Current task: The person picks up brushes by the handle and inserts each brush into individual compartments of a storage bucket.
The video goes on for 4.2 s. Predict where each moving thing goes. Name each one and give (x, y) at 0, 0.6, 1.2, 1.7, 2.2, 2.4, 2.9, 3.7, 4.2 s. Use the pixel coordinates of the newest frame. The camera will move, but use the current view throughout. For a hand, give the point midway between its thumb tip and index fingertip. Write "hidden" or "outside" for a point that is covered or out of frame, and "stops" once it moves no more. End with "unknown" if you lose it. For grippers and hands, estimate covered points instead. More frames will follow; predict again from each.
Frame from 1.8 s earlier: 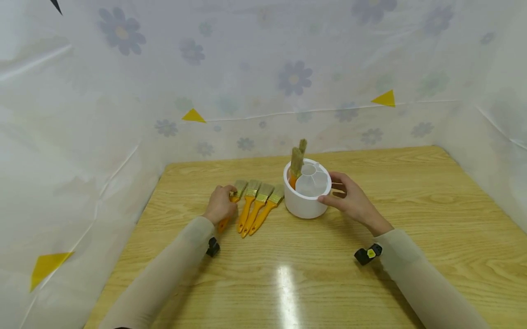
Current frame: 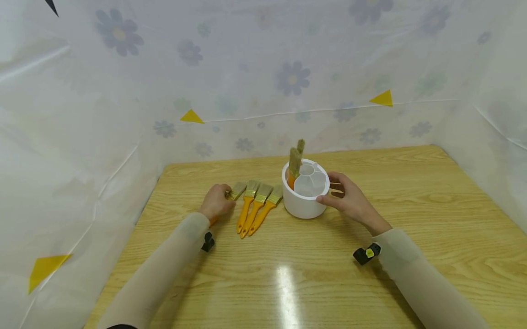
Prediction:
orange-handled paintbrush: (228, 201) (227, 201) (227, 201) (227, 201) (229, 199) (229, 199) (232, 197) (243, 190) hidden
left hand: (235, 196) (235, 196) (235, 196) (236, 196) (238, 195) (239, 194) (242, 192) (250, 186) unknown

